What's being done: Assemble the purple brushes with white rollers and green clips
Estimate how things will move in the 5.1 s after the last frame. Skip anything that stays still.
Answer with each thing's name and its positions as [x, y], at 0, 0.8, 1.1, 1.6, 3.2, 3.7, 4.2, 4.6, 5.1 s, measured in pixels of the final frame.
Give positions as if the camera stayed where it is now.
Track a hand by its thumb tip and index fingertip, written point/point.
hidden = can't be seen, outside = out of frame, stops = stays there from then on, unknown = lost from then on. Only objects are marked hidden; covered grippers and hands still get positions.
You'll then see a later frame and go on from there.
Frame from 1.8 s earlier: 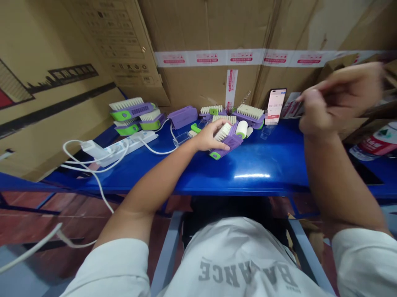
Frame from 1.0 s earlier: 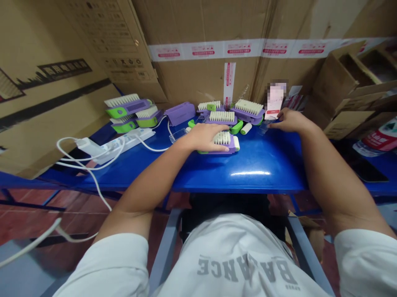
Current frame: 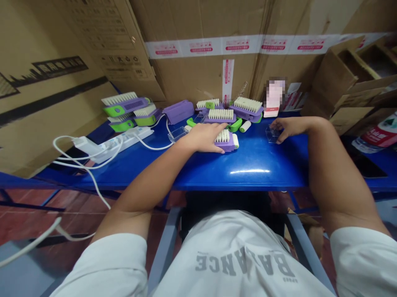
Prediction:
clear plastic roller cap: [272, 134] [285, 133] [288, 135] [252, 139] [239, 143] [235, 142] [236, 142] [233, 142] [236, 139]
left hand: [223, 153]/[227, 125] [223, 152]/[226, 127] [223, 152]/[218, 135] [224, 152]/[219, 135] [225, 153]/[220, 136] [223, 153]/[220, 135] stops
right hand: [273, 144]/[270, 135] [284, 142]/[279, 134] [290, 143]/[282, 134] [257, 153]/[244, 134] unknown

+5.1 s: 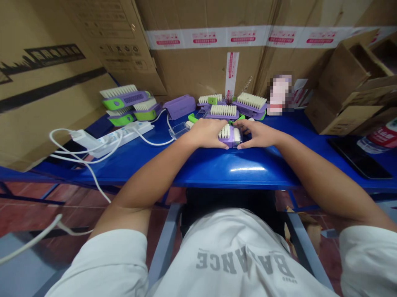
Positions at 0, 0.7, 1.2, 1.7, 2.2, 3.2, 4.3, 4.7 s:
purple brush with white roller and green clip: [222, 136] [224, 132] [225, 131] [230, 130] [229, 130] [229, 137] [230, 129] [229, 130]
clear plastic roller cap: [238, 136] [241, 131] [242, 130] [246, 127] [245, 128] [249, 121] [251, 123] [251, 125]
left hand: [225, 147]/[223, 129] [227, 143]/[225, 127] [228, 142]/[231, 118] [232, 140]/[238, 124] [233, 141]/[235, 126] [236, 128]/[232, 119] [228, 140]/[228, 122] [228, 141]/[228, 123]
right hand: [236, 150]/[230, 127] [236, 145]/[230, 123] [237, 145]/[230, 121] [238, 143]/[234, 117] [237, 144]/[233, 117] [238, 140]/[241, 123] [237, 137]/[244, 125] [239, 140]/[242, 128]

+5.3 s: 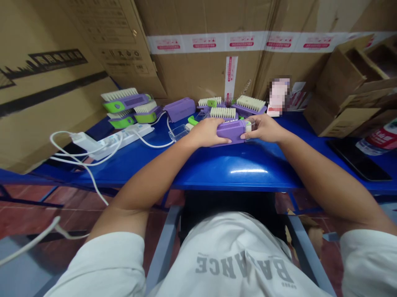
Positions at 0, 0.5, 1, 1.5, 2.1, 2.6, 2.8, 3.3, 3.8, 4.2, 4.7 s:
right hand: [240, 144]/[243, 130] [239, 143]/[243, 130] [240, 144]/[242, 130] [239, 145]/[242, 131] [239, 145]/[243, 131] [238, 144]/[243, 130] [237, 143]/[243, 130] [234, 141]/[240, 125] stops

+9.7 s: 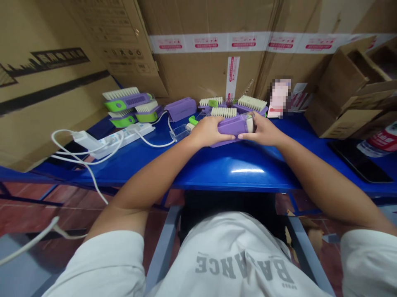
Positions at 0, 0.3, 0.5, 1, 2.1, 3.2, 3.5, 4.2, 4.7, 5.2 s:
purple brush with white roller and green clip: [230, 129] [231, 119] [235, 131] [237, 132] hidden [136, 96] [136, 95] [151, 100] [154, 105] [154, 110]
clear plastic roller cap: [251, 123] [252, 116] [255, 131] [255, 132] [185, 68] [165, 97] [169, 95] hidden hidden hidden
left hand: [232, 138]/[227, 124] [230, 131]/[223, 108] [234, 139]/[231, 117] [235, 141]/[230, 120] [182, 102]/[161, 69] [164, 90]/[156, 94] [175, 95]/[160, 93] [170, 96]/[161, 99] [168, 107]/[166, 105] [184, 112]/[176, 101]
right hand: [237, 138]/[240, 122] [311, 80]/[271, 88] [271, 98]/[245, 97] [275, 100]/[250, 94] [256, 109]/[243, 113] [250, 112]/[241, 117] [248, 114]/[240, 120] [246, 117]/[238, 122] [245, 118]/[238, 123] [245, 117]/[240, 115]

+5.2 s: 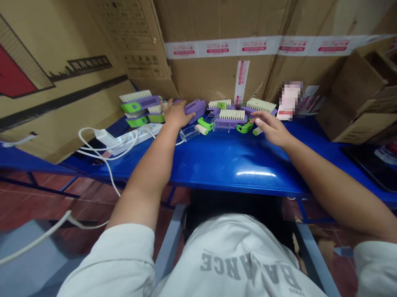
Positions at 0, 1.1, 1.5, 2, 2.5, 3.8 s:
purple brush body with white bristles: [194, 111] [191, 102] [192, 93] [206, 83] hidden [193, 98]
green plastic clip: [245, 127] [243, 129] [246, 133] [247, 136] stops
left hand: [193, 114]/[186, 103] [192, 107]/[189, 94] [193, 103]/[192, 89] [200, 101]/[195, 79] unknown
right hand: [254, 120]/[248, 117] [241, 140]/[241, 126] [243, 139]/[241, 128] [244, 140]/[242, 136] stops

